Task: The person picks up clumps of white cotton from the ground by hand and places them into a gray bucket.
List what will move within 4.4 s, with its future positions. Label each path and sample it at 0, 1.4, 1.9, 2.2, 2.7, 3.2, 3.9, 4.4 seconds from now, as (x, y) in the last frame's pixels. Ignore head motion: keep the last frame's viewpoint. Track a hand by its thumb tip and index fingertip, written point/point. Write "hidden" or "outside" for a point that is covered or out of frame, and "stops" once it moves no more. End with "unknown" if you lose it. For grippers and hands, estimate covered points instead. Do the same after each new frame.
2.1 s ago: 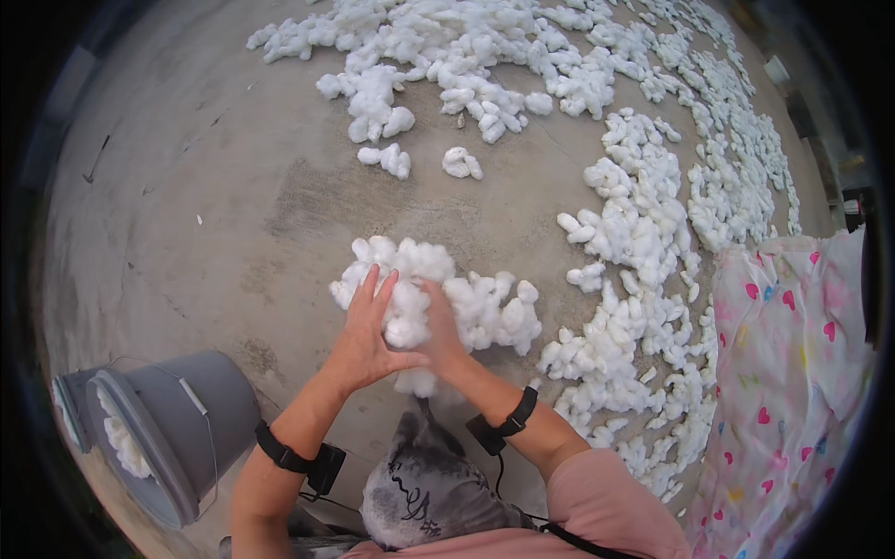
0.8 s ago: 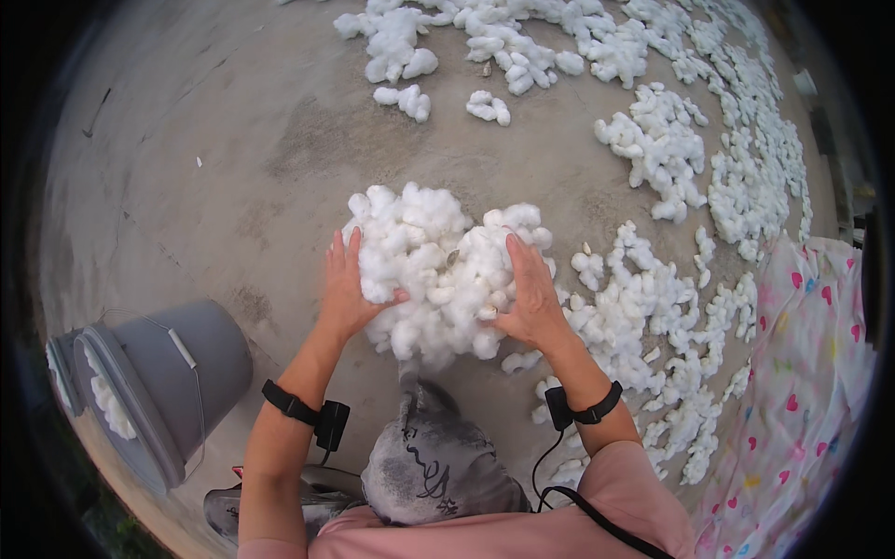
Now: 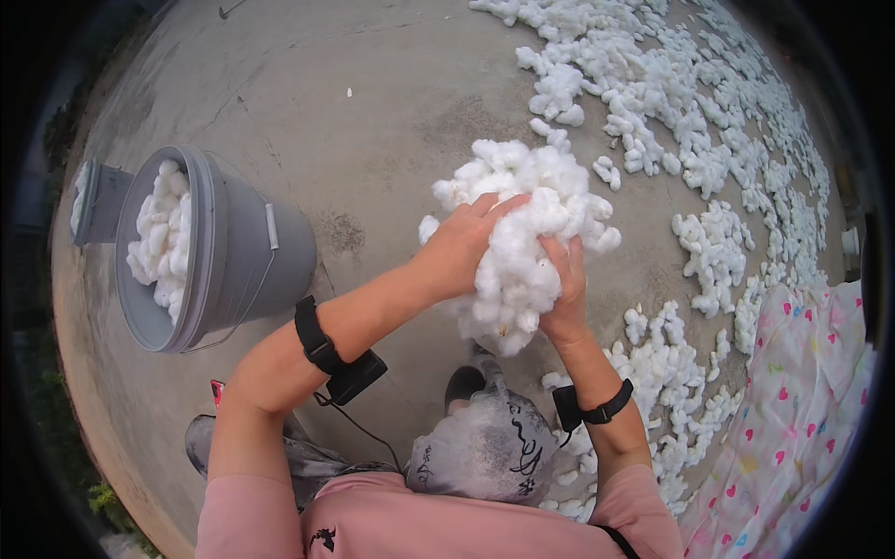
large white cotton clump: (517, 231) (213, 261) (238, 260) (212, 257) (204, 272) stops
left hand: (509, 270)/(527, 199) (198, 304)/(205, 305) (236, 299)/(240, 271) (189, 306)/(190, 264) (180, 343)/(172, 318) (204, 339)/(190, 316) (180, 366)/(177, 342) (172, 351)/(165, 328)
right hand: (516, 272)/(535, 231) (224, 261)/(204, 240) (221, 278)/(211, 250) (175, 246)/(174, 189) (246, 262)/(249, 264) (336, 164)/(321, 166) (481, 313)/(489, 293) (566, 279)/(574, 276)

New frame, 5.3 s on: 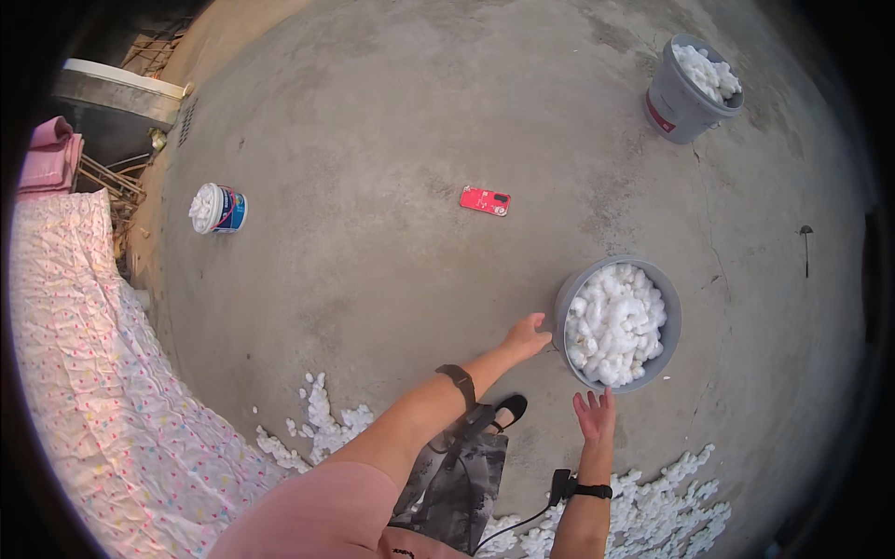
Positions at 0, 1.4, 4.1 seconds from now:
gray plastic bucket: (618, 323) (531, 243) (196, 414)
heart-patterned sheet: (98, 384) (156, 495) hidden
left hand: (552, 336)/(540, 315) (167, 470)/(169, 480) unknown
right hand: (604, 389)/(601, 385) (549, 287)/(553, 282) (181, 402)/(185, 400)

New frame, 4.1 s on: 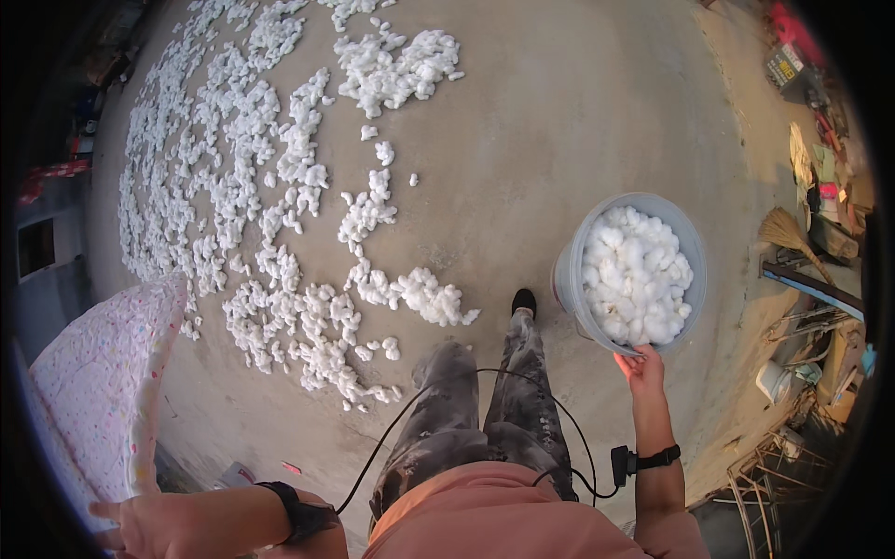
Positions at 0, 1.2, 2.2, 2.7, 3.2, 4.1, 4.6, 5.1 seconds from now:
gray plastic bucket: (632, 274) (434, 139) (492, 177) (474, 163) stops
large white cotton clump: (378, 70) (378, 70) (378, 70) (378, 70) (376, 74) (406, 126) (470, 201) (471, 183)
right hand: (636, 348)/(632, 342) (464, 78)/(458, 67) outside (359, 1)/(330, 20) (387, 46)/(355, 60) (413, 89)/(398, 104) (458, 176)/(463, 197) (372, 114)/(353, 144)

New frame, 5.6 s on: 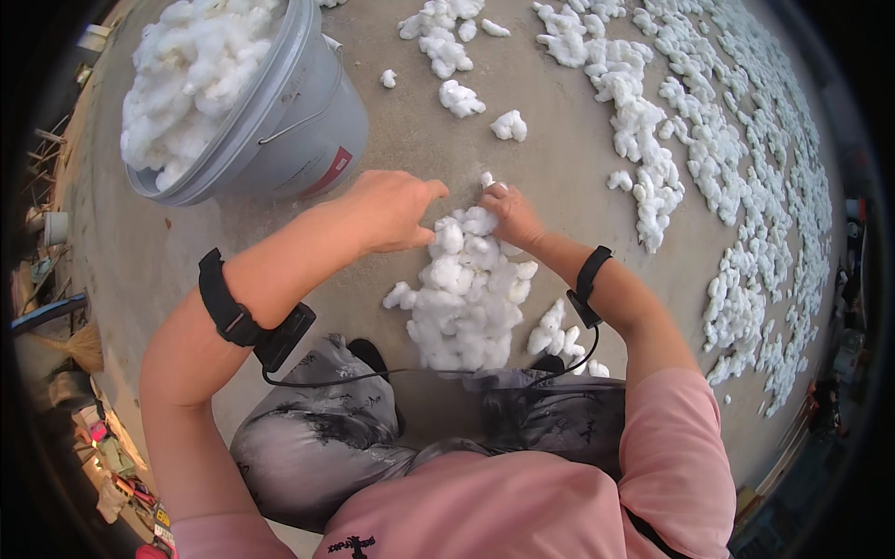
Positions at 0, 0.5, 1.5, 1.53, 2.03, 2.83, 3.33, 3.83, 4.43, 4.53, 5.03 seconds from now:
white cotton clump: (464, 296) (476, 306) (504, 194) (502, 187) (112, 117) (186, 102) hidden hidden hidden hidden hidden
white cotton clump: (664, 389) (664, 389) (664, 389) (664, 389) (664, 389) (664, 389) (664, 389) (655, 387) (659, 346) (636, 316) (589, 247)
small white cotton tuft: hidden hidden hidden hidden hidden hidden hidden hidden hidden (644, 378) (588, 356)
left hand: (415, 242)/(438, 191) (426, 329)/(475, 263) (502, 255)/(501, 191) (501, 243)/(497, 180) (116, 112)/(104, 80) (173, 160)/(187, 117) (384, 115)/(420, 52) (573, 271)/(587, 258) (574, 268)/(584, 256) (577, 273)/(587, 261) (546, 263)/(554, 252)
right hand: (496, 228)/(483, 210) (557, 356)/(547, 322) (497, 262)/(505, 188) (501, 256)/(506, 178) outside (502, 303)/(483, 265) (465, 350)/(460, 347) (663, 395)/(673, 399) (653, 337)/(661, 339) (628, 318)/(646, 304) (574, 357)/(603, 342)

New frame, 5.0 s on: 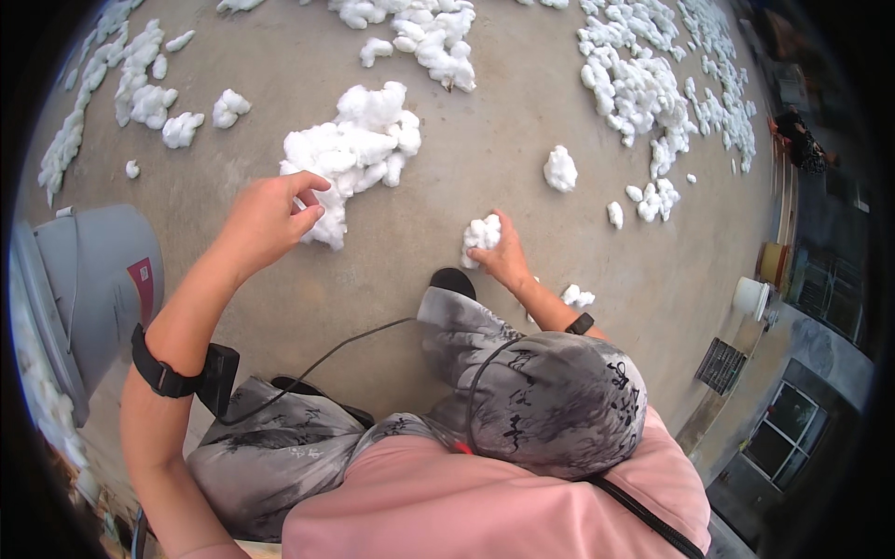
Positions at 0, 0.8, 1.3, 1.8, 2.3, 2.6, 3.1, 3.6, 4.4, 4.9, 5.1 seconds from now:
white cotton clump: (350, 151) (350, 151) (350, 151) (350, 151) (350, 151) (340, 161) (340, 163) (344, 167) hidden (44, 331) (48, 326)
small white cotton bits: (576, 296) (553, 278) (552, 285) hidden hidden hidden hidden hidden hidden hidden hidden
round white cotton tuft: (559, 169) (559, 169) (559, 169) (559, 169) (551, 156) (466, 27) (408, 31) hidden hidden hidden hidden
handful of white cotton: (445, 59) (445, 59) (445, 59) (445, 59) (445, 59) (434, 51) (397, 60) (347, 118) hidden hidden hidden
left hand: (313, 211)/(319, 190) (348, 203)/(356, 181) (334, 206)/(341, 183) (309, 205)/(314, 182) (304, 207)/(303, 171) (311, 232)/(268, 153) (330, 237)/(267, 170) (323, 207)/(306, 143) unknown
right hand: (466, 250)/(495, 209) (525, 277)/(550, 268) (544, 272)/(561, 276) (550, 216)/(570, 204) (548, 164)/(549, 143) (454, 43)/(456, 22) (410, 66)/(404, 42) (380, 180)/(349, 135) unknown

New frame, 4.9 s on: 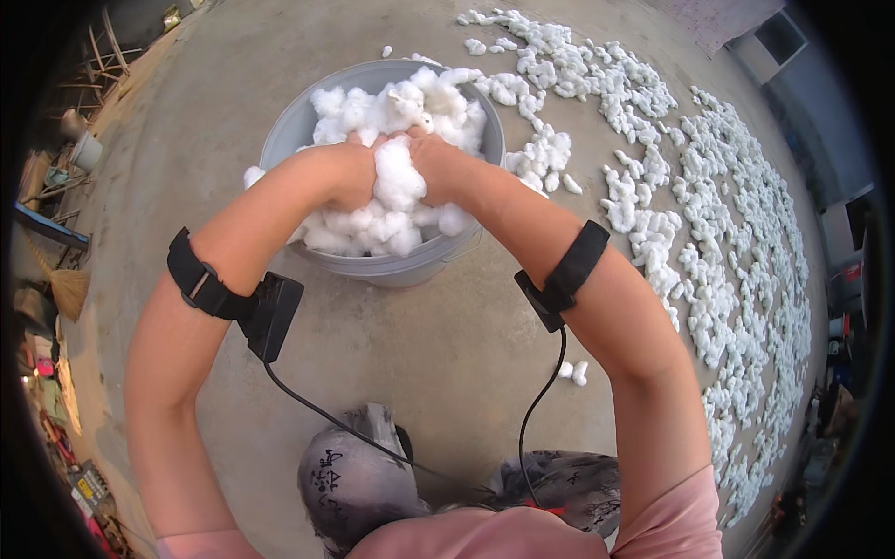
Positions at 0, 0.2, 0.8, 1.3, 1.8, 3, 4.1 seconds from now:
white cotton clump: (396, 161) (402, 168) (397, 147) (370, 154) (389, 160) (399, 68) (402, 186)
pair of white cotton balls: (573, 372) (573, 372) (571, 365) (564, 284) (525, 245) hidden hidden
small white cotton tuft: (572, 276) (572, 276) (572, 276) (567, 274) (535, 241) hidden hidden
left hand: (352, 205)/(378, 151) (350, 200)/(361, 181) (347, 180)/(352, 149) (317, 216)/(322, 187) (337, 227)/(330, 165) unknown
right hand: (401, 184)/(380, 149) (434, 206)/(416, 177) (565, 374)/(582, 358) (567, 288)/(566, 281) (531, 252)/(518, 239) (485, 84)/(480, 68) (416, 262)/(431, 238)

